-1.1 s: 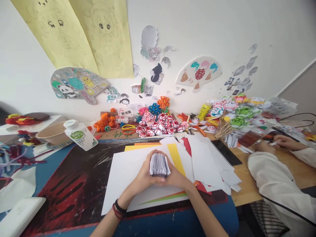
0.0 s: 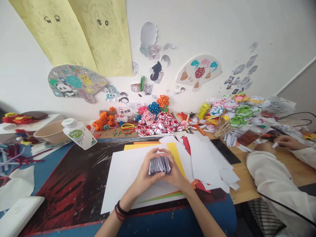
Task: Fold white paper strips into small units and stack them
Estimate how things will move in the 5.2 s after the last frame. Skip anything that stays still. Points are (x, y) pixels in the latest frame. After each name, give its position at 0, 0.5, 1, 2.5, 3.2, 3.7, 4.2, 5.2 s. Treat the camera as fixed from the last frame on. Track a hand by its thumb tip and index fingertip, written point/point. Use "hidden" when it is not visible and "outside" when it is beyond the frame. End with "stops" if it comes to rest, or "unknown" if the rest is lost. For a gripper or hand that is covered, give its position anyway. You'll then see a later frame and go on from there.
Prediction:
left hand: (164, 172)/(161, 156) (168, 176)/(154, 147) (168, 173)/(155, 146) (161, 174)/(157, 155) (161, 173)/(159, 155) (163, 174)/(160, 155) stops
right hand: (157, 175)/(160, 156) (155, 175)/(167, 145) (152, 175)/(155, 154) (154, 175)/(156, 160) (155, 174)/(157, 159) (155, 174)/(156, 160) (154, 172)/(155, 159) (155, 182)/(160, 149)

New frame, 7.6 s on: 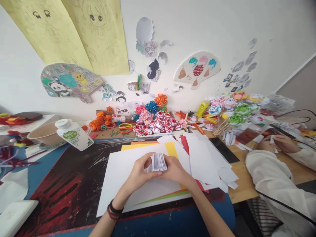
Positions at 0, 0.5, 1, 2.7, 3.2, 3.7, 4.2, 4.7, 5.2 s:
left hand: (162, 173)/(159, 155) (163, 172)/(158, 156) (163, 176)/(159, 153) (153, 173)/(157, 156) (159, 177)/(166, 160) (158, 178)/(166, 161) (158, 176)/(165, 158) (156, 177)/(163, 160) (158, 178)/(165, 161)
right hand: (157, 175)/(156, 163) (156, 174)/(154, 163) (157, 174)/(155, 161) (149, 175)/(156, 149) (150, 175)/(156, 150) (149, 173)/(154, 150) stops

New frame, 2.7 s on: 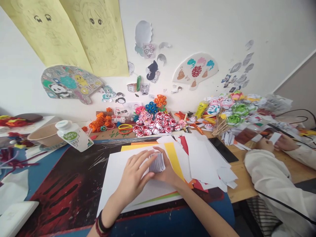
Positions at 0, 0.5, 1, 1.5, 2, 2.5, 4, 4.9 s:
left hand: (153, 172)/(157, 156) (159, 177)/(166, 160) (158, 178)/(165, 161) (157, 175)/(164, 158) (155, 176)/(162, 160) (157, 177)/(164, 161) (157, 175)/(160, 155) (138, 173)/(142, 166)

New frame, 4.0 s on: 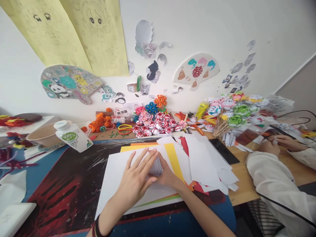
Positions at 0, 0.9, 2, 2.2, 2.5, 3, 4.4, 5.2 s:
stack of folded white paper strips: (156, 165) (154, 165) (157, 167) (154, 167) (150, 163) (146, 152) (136, 158) (88, 154)
left hand: (156, 177)/(160, 156) (136, 175)/(141, 168) (155, 186)/(152, 167) (156, 183)/(146, 162) (148, 165)/(145, 153) (143, 153)/(147, 152) (134, 171)/(132, 146) (87, 165)/(85, 153)
right hand: (148, 177)/(151, 152) (149, 177)/(150, 152) (156, 163)/(152, 151) (153, 165)/(148, 151) (148, 161)/(143, 143) (145, 147)/(142, 140) (134, 166)/(141, 144) (139, 156)/(140, 146)

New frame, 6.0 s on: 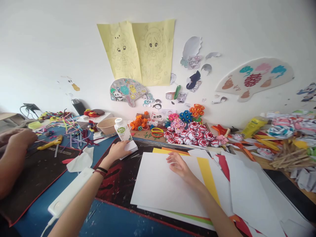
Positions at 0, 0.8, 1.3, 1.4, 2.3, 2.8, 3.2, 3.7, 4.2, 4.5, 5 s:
left hand: (131, 151)/(129, 141) (130, 152)/(130, 139) (130, 151)/(130, 139) (130, 151)/(130, 139) (132, 153)/(132, 140) (131, 152)/(131, 139) (131, 151)/(131, 138) (132, 151)/(131, 139) (136, 149)/(134, 136) (136, 149)/(133, 136) (126, 157)/(127, 140)
right hand: (170, 165)/(170, 156) (169, 168)/(167, 158) (169, 170)/(166, 159) (169, 170)/(166, 159) (169, 173)/(165, 162) (170, 174)/(165, 162) (170, 175)/(165, 163) (171, 175)/(164, 164) (171, 176)/(164, 165) stops

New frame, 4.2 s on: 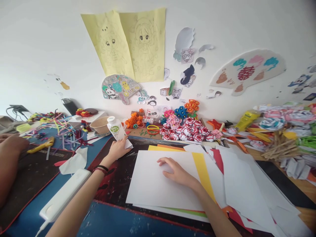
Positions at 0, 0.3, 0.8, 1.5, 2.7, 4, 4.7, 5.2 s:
left hand: (131, 147)/(129, 135) (131, 147)/(128, 135) (121, 156)/(122, 138) (119, 155)/(123, 138) (128, 149)/(127, 135) unknown
right hand: (166, 173)/(159, 162) (166, 173)/(158, 163) (166, 173)/(158, 165) (166, 174)/(158, 166) (167, 174)/(158, 167) (168, 175)/(158, 171) stops

